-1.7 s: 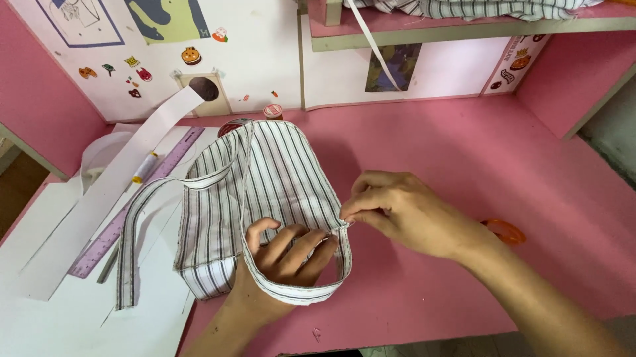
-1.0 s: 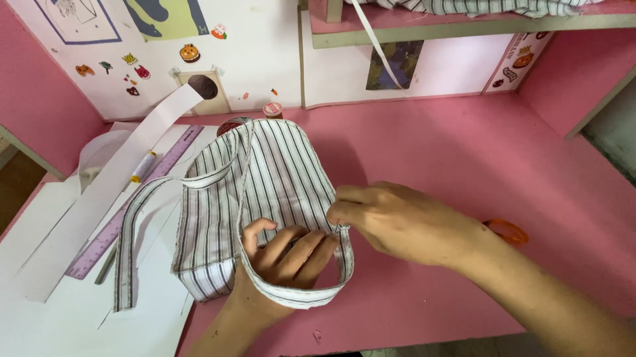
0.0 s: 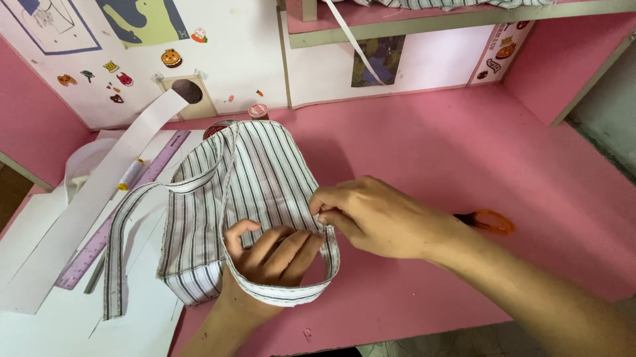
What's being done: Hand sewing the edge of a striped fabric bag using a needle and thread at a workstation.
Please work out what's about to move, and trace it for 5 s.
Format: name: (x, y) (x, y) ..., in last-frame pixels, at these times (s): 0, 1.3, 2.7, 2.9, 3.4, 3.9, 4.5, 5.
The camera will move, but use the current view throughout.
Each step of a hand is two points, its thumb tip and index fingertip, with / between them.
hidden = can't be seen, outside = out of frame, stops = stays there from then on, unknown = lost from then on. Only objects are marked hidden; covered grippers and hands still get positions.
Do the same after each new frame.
striped fabric bag: (241, 205) (246, 207) (253, 213) (240, 213) (244, 212) (237, 209) (233, 210) (220, 210)
sewing needle with thread: (320, 218) (320, 227) (307, 237) (308, 230) (305, 230) (302, 229) (315, 201) (295, 234)
left hand: (304, 241)/(315, 237) (304, 242)/(311, 230) (308, 239)/(311, 240) (295, 237)/(302, 233) (288, 232)/(295, 228) (279, 237)/(289, 227) (274, 230)/(290, 222) (274, 234)/(286, 227)
right hand: (322, 216)/(329, 225) (314, 219)/(319, 224) (309, 233)/(314, 237) (307, 220)/(310, 227) (307, 226)/(310, 234) (299, 224)/(302, 224) (319, 200)/(314, 178) (296, 257)/(292, 258)

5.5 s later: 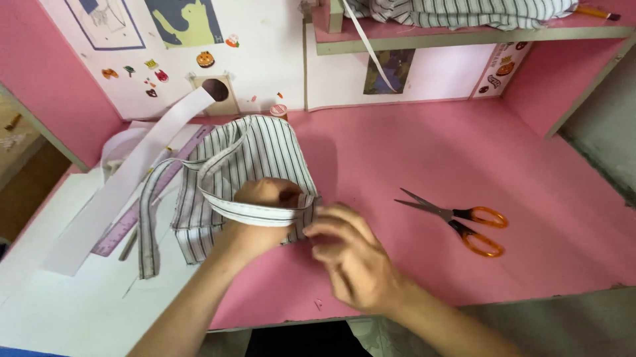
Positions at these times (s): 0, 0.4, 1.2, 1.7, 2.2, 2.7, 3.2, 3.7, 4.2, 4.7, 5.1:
striped fabric bag: (246, 183) (250, 184) (250, 183) (249, 181) (248, 182) (247, 181) (246, 180) (242, 184) (239, 185) (233, 191) (226, 192)
sewing needle with thread: (347, 215) (369, 225) (329, 226) (319, 217) (315, 219) (312, 221) (314, 225) (306, 225) (310, 226) (298, 227) (291, 225)
left hand: (299, 201)/(302, 211) (295, 194)/(305, 200) (316, 200)/(295, 196) (299, 221)/(318, 207) (296, 221)/(315, 206) (298, 222)/(315, 206) (298, 221)/(313, 208) (294, 228)/(310, 206) (288, 227)/(300, 217) (280, 230)/(285, 217) (270, 222)/(271, 230)
right hand: (328, 253)/(321, 256) (379, 220)/(378, 223) (334, 237)/(330, 230) (327, 219)/(323, 222) (326, 222)/(321, 222) (320, 223)/(324, 223) (324, 225)/(324, 230) (309, 225)/(320, 218) (320, 229)/(344, 222) (302, 224)/(316, 220) (297, 229)/(302, 220)

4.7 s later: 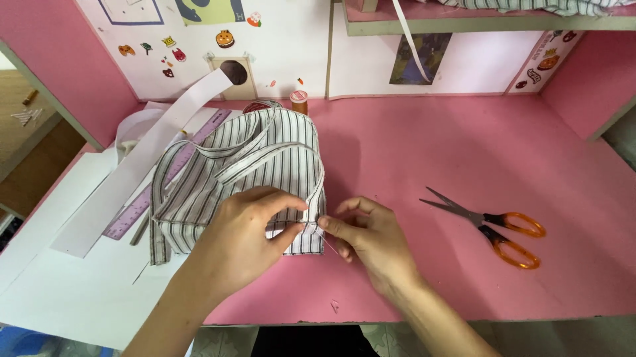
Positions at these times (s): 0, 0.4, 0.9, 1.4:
striped fabric bag: (248, 180) (241, 181) (235, 176) (235, 175)
left hand: (296, 225)/(303, 212) (286, 217)/(287, 225) (241, 225)/(263, 226) (222, 222)/(237, 230)
right hand: (320, 220)/(334, 216) (314, 225)/(320, 216) (314, 232)/(317, 202) (327, 215)/(340, 191)

